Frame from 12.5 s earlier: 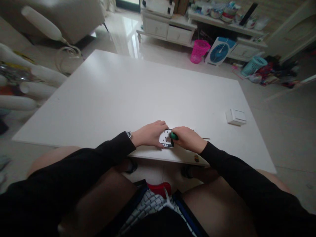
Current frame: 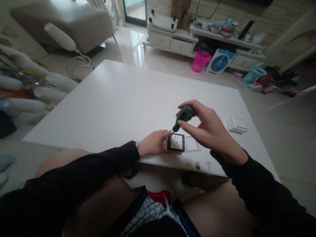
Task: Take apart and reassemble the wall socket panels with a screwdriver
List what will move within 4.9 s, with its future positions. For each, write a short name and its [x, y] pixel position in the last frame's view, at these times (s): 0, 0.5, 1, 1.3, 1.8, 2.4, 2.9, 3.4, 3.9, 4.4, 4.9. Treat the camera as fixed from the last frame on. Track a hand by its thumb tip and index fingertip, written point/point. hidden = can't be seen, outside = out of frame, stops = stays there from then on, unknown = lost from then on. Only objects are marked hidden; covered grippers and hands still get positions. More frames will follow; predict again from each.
green-handled screwdriver: [182, 118] [219, 123] [209, 135] [198, 139] [193, 144] [188, 144] [189, 143] [188, 149] [189, 149] [189, 148] [185, 142]
grey and white socket module: [176, 142] [176, 143] [171, 145] [170, 144] [172, 141] [173, 142] [171, 141] [168, 138] [166, 137] [166, 138] [167, 141]
white socket back box: hidden [171, 151] [177, 155] [176, 156] [180, 153] stops
left hand: [173, 152]/[175, 138] [172, 152]/[176, 138] [165, 154]/[170, 139] [164, 155]/[169, 139] [168, 153]/[172, 136] [174, 138]/[172, 146] [173, 135]/[172, 136] [172, 134]/[170, 135] [169, 132]/[168, 134] [168, 133]/[167, 134] [171, 136]/[168, 136]
right hand: [182, 122]/[179, 113] [210, 126]/[209, 119] [201, 136]/[200, 136] [193, 140]/[192, 142] [187, 148]/[184, 141] [179, 146]/[180, 146] [176, 139]/[180, 142] [177, 137]/[177, 140] [177, 137]/[178, 138] [176, 138]/[179, 139] [174, 143]/[177, 138]

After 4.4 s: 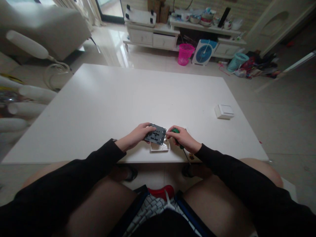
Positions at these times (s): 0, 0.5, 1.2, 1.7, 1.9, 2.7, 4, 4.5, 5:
green-handled screwdriver: [179, 141] [175, 136] [175, 136] [176, 139] [176, 138] [175, 139] [176, 138] [173, 137] [177, 135]
grey and white socket module: [155, 134] [157, 137] [157, 137] [156, 133] [155, 133] [154, 134] [156, 132] [154, 126] [158, 127]
left hand: [157, 129]/[157, 130] [159, 132]/[158, 133] [160, 133]/[158, 133] [154, 127]/[156, 131] [153, 127]/[155, 131] [153, 128]/[157, 130] [154, 126]/[158, 127] [152, 120]/[155, 121] unknown
right hand: [165, 133]/[168, 134] [164, 139]/[167, 133] [165, 139]/[166, 133] [167, 138]/[166, 130] [163, 138]/[166, 131] [162, 137]/[167, 132] [163, 137]/[168, 134] [163, 142]/[165, 141] [166, 134]/[168, 134]

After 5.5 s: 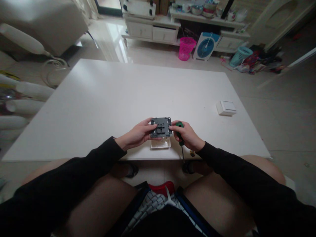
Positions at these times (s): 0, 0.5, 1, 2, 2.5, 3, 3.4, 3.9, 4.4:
green-handled screwdriver: [181, 135] [181, 135] [181, 135] [183, 133] [182, 133] [184, 132] [185, 131] [188, 127] [180, 130]
grey and white socket module: [161, 127] [162, 127] [162, 127] [166, 122] [166, 122] [170, 118] [171, 115] [169, 117] [165, 134]
left hand: [158, 126]/[161, 121] [158, 127]/[163, 123] [158, 126]/[163, 125] [159, 124]/[161, 126] [157, 123]/[156, 128] [159, 128]/[160, 131] [159, 139]/[159, 141] [152, 128]/[155, 129] [151, 126]/[155, 125]
right hand: [168, 127]/[171, 126] [169, 128]/[172, 127] [168, 128]/[172, 127] [174, 125]/[176, 123] [174, 125]/[176, 123] [176, 123]/[179, 121] [177, 119]/[182, 118] [177, 120]/[180, 118] [171, 132]/[170, 132]

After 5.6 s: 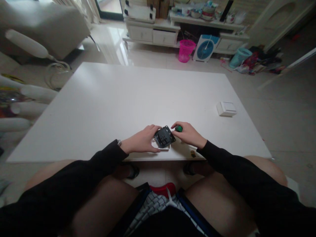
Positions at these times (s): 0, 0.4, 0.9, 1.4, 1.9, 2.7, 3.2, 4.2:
green-handled screwdriver: [179, 129] [190, 129] [186, 131] [188, 129] [188, 122] [179, 126] [177, 130] [193, 127]
grey and white socket module: [164, 136] [165, 135] [162, 123] [162, 123] [163, 123] [163, 124] [157, 125] [96, 87]
white socket back box: [161, 144] [161, 143] [160, 132] [159, 133] [161, 133] [162, 134] [158, 134] [97, 92]
white socket cover frame: hidden [183, 135] [185, 135] [186, 142] [172, 124] [164, 126] [157, 127] [97, 89]
left hand: [159, 150]/[163, 131] [158, 148]/[163, 127] [159, 141]/[157, 119] [159, 139]/[157, 122] [156, 137]/[158, 127] [155, 139]/[156, 125] [157, 139]/[153, 119] [106, 98]/[89, 87]
right hand: [174, 131]/[171, 130] [188, 139]/[184, 127] [186, 143]/[184, 129] [183, 137]/[187, 134] [174, 126]/[178, 126] [173, 129]/[172, 126] [168, 135]/[167, 129] [179, 126]/[178, 125]

